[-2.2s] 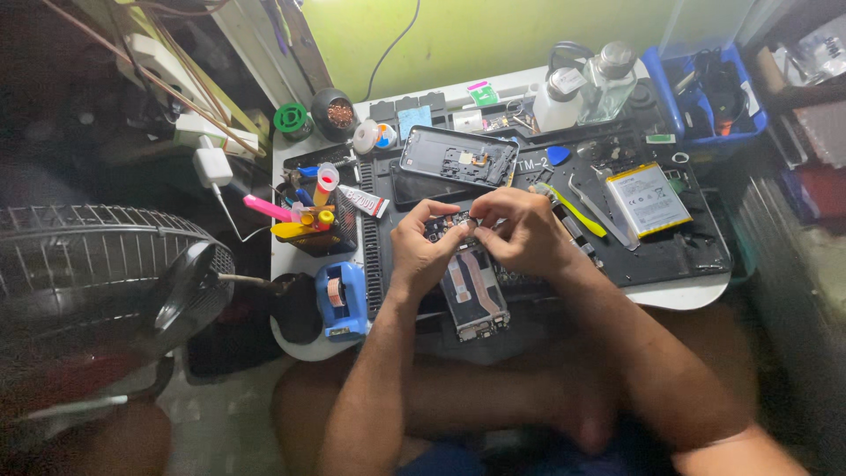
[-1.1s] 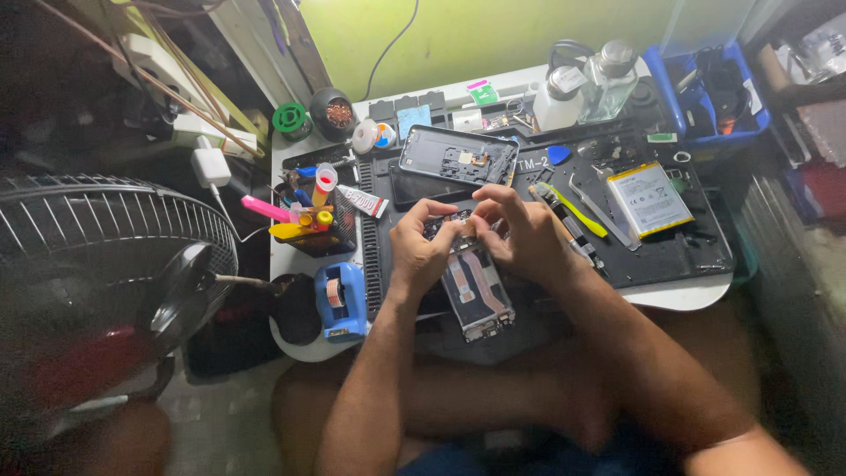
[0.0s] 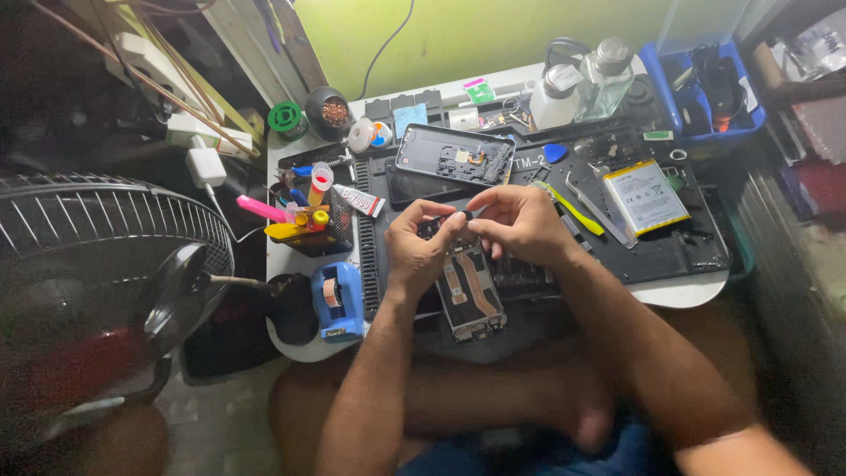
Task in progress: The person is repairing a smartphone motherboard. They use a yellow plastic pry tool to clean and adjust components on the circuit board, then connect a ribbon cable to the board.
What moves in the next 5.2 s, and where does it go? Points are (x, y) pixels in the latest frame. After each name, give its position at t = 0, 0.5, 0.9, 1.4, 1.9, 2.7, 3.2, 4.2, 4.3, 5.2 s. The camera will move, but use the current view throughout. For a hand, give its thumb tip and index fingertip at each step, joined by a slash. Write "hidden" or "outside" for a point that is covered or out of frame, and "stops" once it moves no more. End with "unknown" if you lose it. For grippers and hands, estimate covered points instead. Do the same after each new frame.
left hand: (461, 213)/(450, 208) (457, 215)/(454, 209) (461, 217)/(454, 207) (465, 219)/(452, 209) (464, 223)/(453, 213) (465, 221)/(456, 213) (464, 229)/(455, 219) stops
right hand: (472, 226)/(470, 209) (473, 228)/(468, 215) (472, 228)/(466, 215) (470, 230)/(467, 219) (470, 230)/(466, 220) (472, 228)/(467, 224) stops

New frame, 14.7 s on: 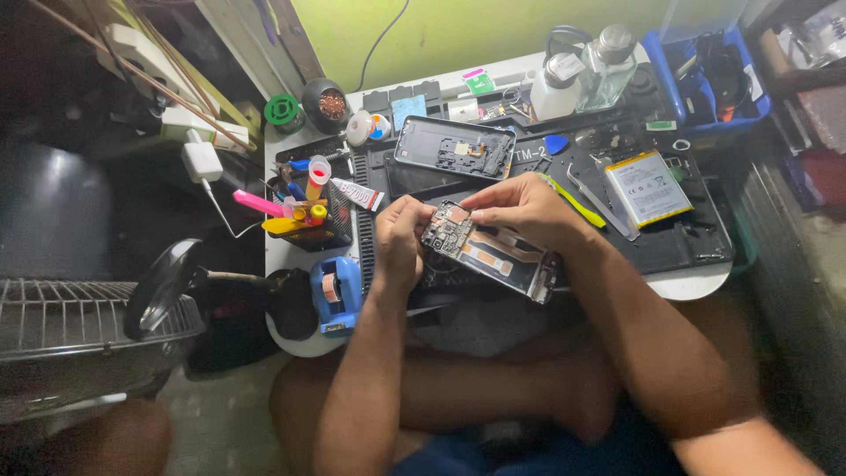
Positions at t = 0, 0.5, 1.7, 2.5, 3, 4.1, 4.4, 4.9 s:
opened smartphone chassis with motherboard and ribbon cables: (492, 254) (495, 260) (493, 261) (460, 244) (468, 248) (482, 248) (497, 245) (497, 240)
left hand: (431, 207)/(433, 215) (445, 221)/(452, 212) (445, 218)/(452, 213) (452, 213)/(431, 179) (457, 231)/(437, 183) (467, 270)/(463, 198) (470, 284)/(466, 205) (487, 271)/(462, 206)
right hand: (472, 219)/(460, 202) (475, 229)/(464, 210) (473, 234)/(463, 214) (482, 227)/(469, 189) (477, 200)/(470, 184) (503, 280)/(487, 215) (631, 190)/(666, 153) (621, 198)/(682, 151)

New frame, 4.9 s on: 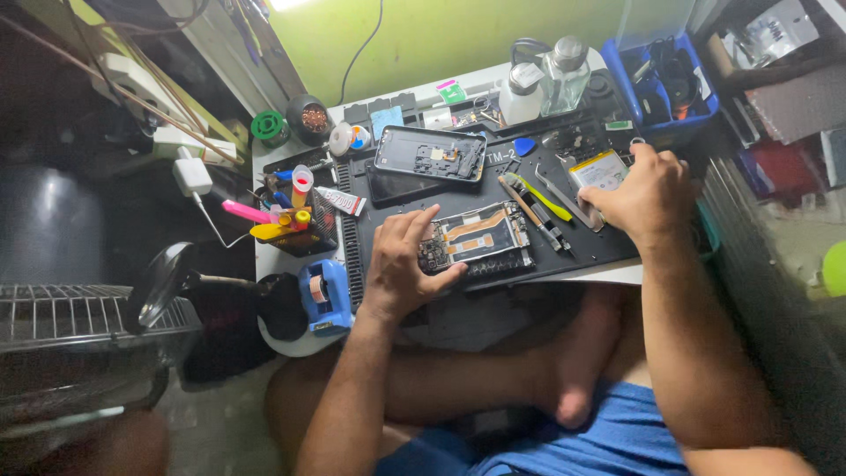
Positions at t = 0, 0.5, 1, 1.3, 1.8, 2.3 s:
silver phone battery with yellow edges: (607, 182) (608, 181) (594, 170) (480, 225) (474, 238) (475, 239)
left hand: (461, 267)/(435, 207) (450, 268)/(435, 211) (447, 270)/(433, 204) stops
right hand: (584, 194)/(636, 149) (581, 196)/(621, 154) (608, 157)/(608, 129) (477, 212)/(456, 197) (472, 221)/(453, 220) (471, 222)/(456, 221)

